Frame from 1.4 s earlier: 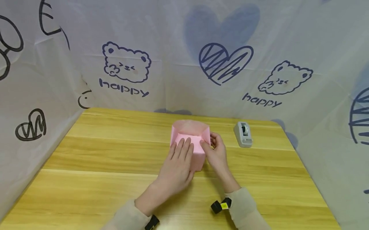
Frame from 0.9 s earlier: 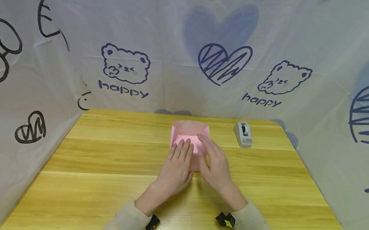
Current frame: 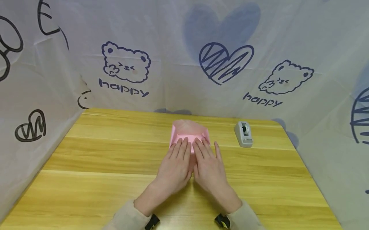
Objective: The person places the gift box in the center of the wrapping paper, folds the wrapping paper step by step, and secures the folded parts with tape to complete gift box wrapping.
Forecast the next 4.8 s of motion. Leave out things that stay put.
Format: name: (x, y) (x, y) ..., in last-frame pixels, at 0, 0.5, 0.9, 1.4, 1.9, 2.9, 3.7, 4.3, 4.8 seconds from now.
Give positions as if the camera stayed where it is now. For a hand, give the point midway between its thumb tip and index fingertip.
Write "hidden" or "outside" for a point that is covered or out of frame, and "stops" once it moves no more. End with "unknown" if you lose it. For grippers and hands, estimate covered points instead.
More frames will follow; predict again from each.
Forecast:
right hand: (193, 150) (206, 142) (206, 147) (205, 145) (205, 141) (203, 130) (201, 142) (196, 146) (195, 146)

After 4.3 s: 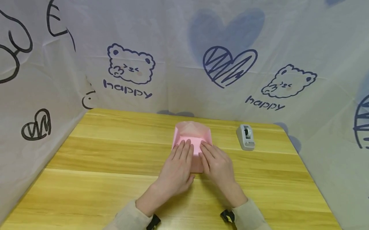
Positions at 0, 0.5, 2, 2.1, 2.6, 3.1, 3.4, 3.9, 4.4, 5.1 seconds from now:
left hand: (192, 158) (188, 145) (175, 140) (176, 139) (175, 133) (174, 131) (175, 133) (185, 152) (188, 153) (188, 155)
right hand: (199, 148) (198, 148) (194, 149) (194, 149) (194, 149) (194, 150) (194, 150) (194, 150) (194, 149) (207, 143)

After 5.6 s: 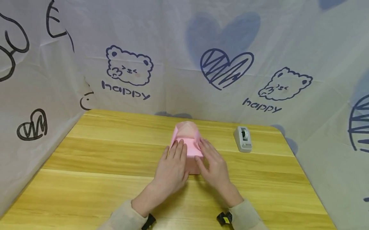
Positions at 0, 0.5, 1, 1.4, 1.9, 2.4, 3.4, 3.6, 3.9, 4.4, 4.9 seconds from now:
left hand: (185, 156) (185, 156) (188, 156) (188, 156) (190, 155) (195, 155) (194, 157) unknown
right hand: (196, 148) (193, 150) (195, 149) (202, 150) (201, 151) (200, 151) (199, 136) (197, 136) (197, 136) (194, 134) (191, 131)

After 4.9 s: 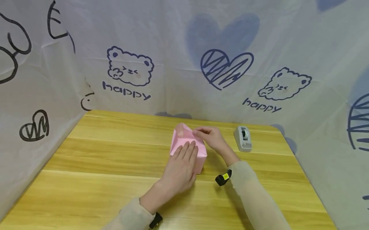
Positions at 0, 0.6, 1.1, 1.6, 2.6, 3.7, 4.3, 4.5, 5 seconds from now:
right hand: (192, 131) (189, 128) (185, 125) (182, 123) (199, 148) stops

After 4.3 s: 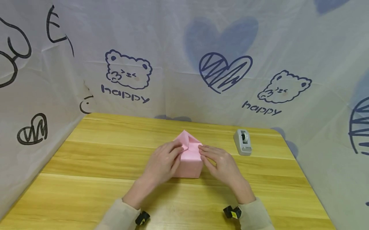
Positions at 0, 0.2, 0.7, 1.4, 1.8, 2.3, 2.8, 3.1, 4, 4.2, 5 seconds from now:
left hand: (182, 150) (181, 149) (186, 152) (180, 155) (176, 154) (182, 156) (183, 136) (186, 135) (184, 134) (183, 134) (178, 138)
right hand: (198, 152) (198, 152) (197, 150) (187, 154) stops

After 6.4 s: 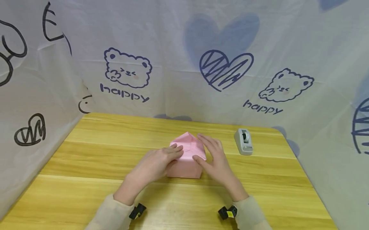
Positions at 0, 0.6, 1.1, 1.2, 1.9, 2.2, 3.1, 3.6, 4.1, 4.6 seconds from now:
left hand: (179, 154) (180, 153) (177, 145) (177, 145) (183, 140) (182, 142) (182, 152) stops
right hand: (193, 145) (190, 145) (189, 151) (189, 150) (189, 147) (189, 150) (189, 153) (189, 153) (203, 146) (247, 139)

